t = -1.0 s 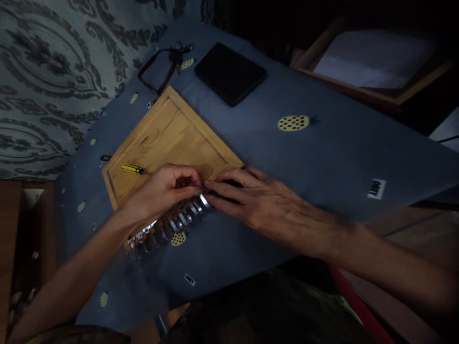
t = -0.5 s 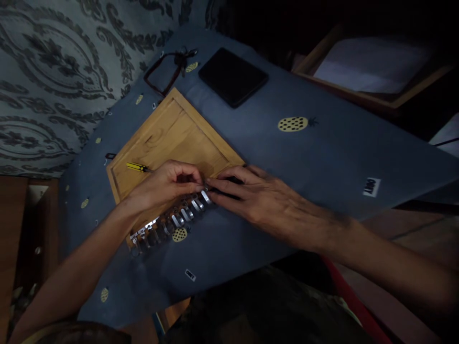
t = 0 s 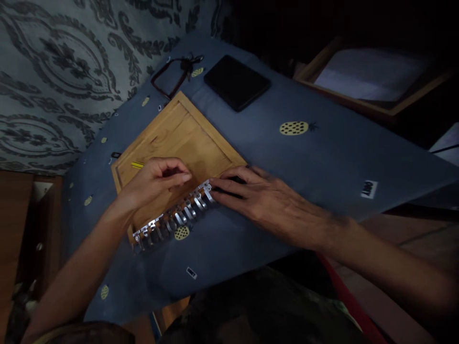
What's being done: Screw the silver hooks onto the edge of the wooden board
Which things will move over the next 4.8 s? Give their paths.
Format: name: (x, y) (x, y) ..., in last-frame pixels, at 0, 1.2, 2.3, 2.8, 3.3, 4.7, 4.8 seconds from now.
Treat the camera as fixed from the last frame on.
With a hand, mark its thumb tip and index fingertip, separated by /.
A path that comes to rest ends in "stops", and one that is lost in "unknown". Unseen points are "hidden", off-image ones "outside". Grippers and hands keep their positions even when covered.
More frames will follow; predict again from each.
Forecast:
yellow and black screwdriver: (140, 166) (128, 177) (180, 221) (188, 217) (179, 213) (141, 167) (143, 166)
left hand: (192, 177)/(187, 182) (103, 158)/(104, 166) (160, 225)/(152, 216) (168, 215)/(166, 210) (161, 216)/(152, 208) (118, 145)/(120, 158) (122, 148)/(122, 160)

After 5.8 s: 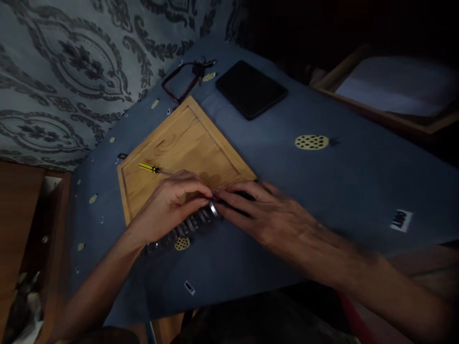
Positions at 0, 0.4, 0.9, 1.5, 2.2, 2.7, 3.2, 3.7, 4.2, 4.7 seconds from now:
left hand: (211, 197)/(213, 199) (210, 196)/(216, 201) (212, 196)/(214, 201) (213, 193)/(213, 198) (214, 194)/(215, 200) (212, 194)/(213, 199) (209, 199)/(217, 195) (212, 198)/(216, 202) (210, 200)/(217, 203) (199, 196)/(204, 192)

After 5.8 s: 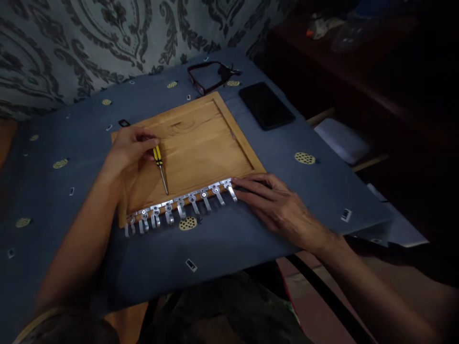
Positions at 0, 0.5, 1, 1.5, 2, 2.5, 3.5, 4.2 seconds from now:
yellow and black screwdriver: (160, 163) (132, 150) (157, 171) (193, 203) (195, 202) (198, 202) (251, 159) (260, 161)
left hand: (160, 142)/(155, 139) (121, 141)/(106, 135) unknown

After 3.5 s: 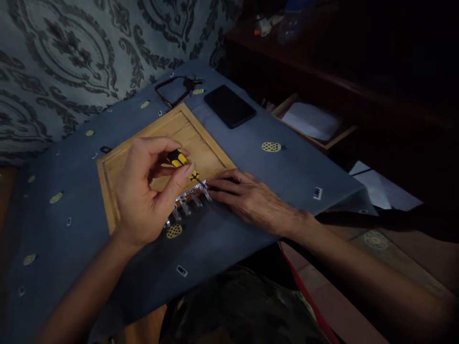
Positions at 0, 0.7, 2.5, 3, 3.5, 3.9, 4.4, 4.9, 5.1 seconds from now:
yellow and black screwdriver: (186, 166) (196, 166) (189, 171) (191, 170) (192, 170) (188, 173) (187, 175) stops
left hand: (190, 167)/(183, 151) (195, 162)/(197, 143) (187, 169)/(180, 144) (199, 164)/(180, 140) (200, 164)/(185, 142) (196, 166)/(184, 148) (193, 170)/(181, 152) (188, 171)/(178, 154) (188, 171)/(179, 153)
right hand: (222, 199)/(203, 195) (224, 200)/(204, 196) (224, 200)/(206, 196) (226, 200)/(204, 195) (224, 200)/(202, 195) (222, 200)/(203, 195) (220, 200)/(203, 198) (216, 191)/(198, 186) (209, 190)/(197, 188)

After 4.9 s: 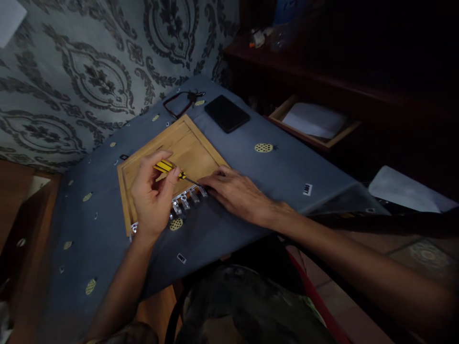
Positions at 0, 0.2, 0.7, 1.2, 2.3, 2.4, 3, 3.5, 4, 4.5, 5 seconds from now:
left hand: (180, 169)/(172, 156) (179, 169)/(172, 156) (179, 171)/(172, 157) (179, 168)/(170, 153) (181, 173)/(177, 151) (181, 173)/(179, 150) (185, 170)/(180, 149) (185, 170)/(180, 149) (185, 169)/(184, 152) (184, 170)/(187, 157) (184, 169)/(183, 151)

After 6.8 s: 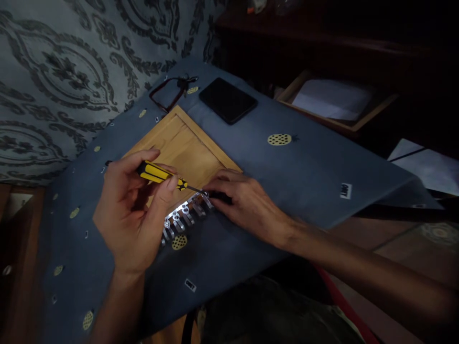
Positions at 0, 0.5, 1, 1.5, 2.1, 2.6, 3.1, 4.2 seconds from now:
yellow and black screwdriver: (171, 180) (172, 180) (176, 180) (178, 183) (177, 186) (172, 182) (176, 185) (176, 189)
left hand: (173, 178)/(157, 149) (175, 177)/(162, 152) (174, 179)/(163, 152) (175, 179)/(171, 156) (174, 183)/(174, 156) (163, 181)/(147, 153) (170, 185)/(164, 162) (174, 179)/(168, 164)
right hand: (210, 197)/(200, 196) (211, 197)/(201, 196) (210, 196)/(201, 198) (209, 196)/(203, 197) (214, 197)/(209, 197) stops

